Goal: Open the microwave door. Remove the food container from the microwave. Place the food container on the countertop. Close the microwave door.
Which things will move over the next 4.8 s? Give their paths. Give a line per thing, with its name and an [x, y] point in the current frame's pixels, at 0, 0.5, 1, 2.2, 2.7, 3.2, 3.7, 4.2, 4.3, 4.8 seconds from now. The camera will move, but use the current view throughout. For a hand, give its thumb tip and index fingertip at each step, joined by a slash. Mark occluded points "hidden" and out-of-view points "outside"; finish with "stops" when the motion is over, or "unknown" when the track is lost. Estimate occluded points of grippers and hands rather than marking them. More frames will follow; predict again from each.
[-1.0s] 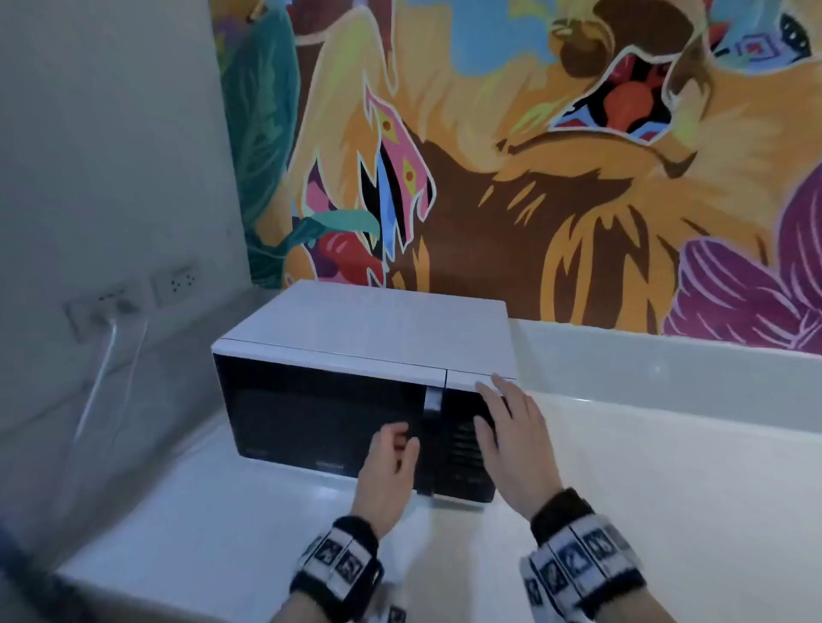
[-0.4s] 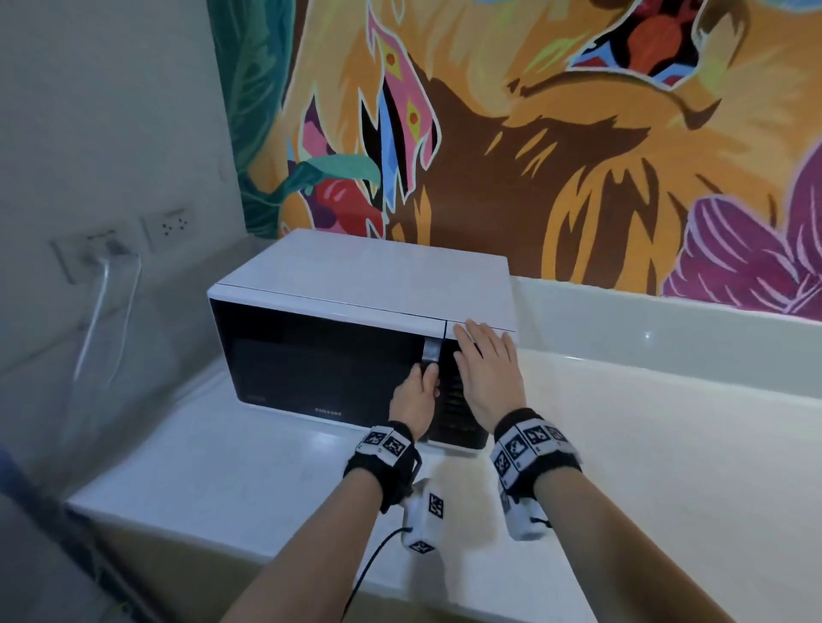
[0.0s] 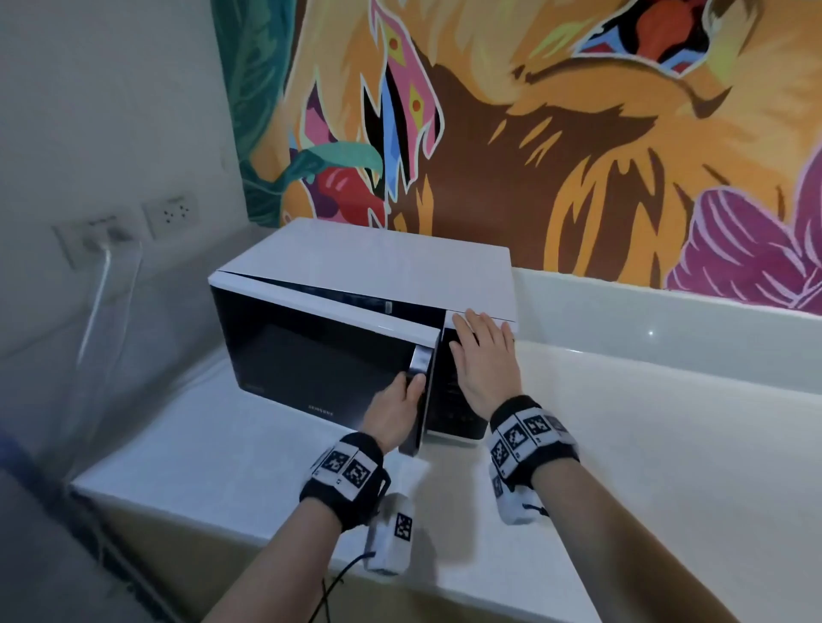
black microwave door with white trim: [321, 361] [309, 366] [190, 395] [139, 411] [139, 411] [139, 411] [139, 411] [144, 412] [153, 411] [322, 360]
round plastic food container: hidden hidden [355, 344] [352, 346] [393, 423] [600, 495] [608, 486] stops
left hand: [422, 376]/[421, 394] [438, 371]/[420, 359] [258, 464]/[197, 432] [343, 328]/[333, 333] [384, 423]/[370, 426] [585, 499]/[561, 479] [551, 462]/[533, 431] [112, 437]/[39, 447] [126, 429]/[55, 445] [425, 384]/[402, 328]
right hand: [456, 341]/[455, 322] [440, 412]/[435, 383] [367, 407]/[355, 403] [363, 328]/[374, 337] [408, 436]/[402, 432] [619, 515]/[605, 508] [628, 490]/[657, 490] [500, 406]/[502, 374] [481, 398]/[481, 368] [460, 335]/[459, 314]

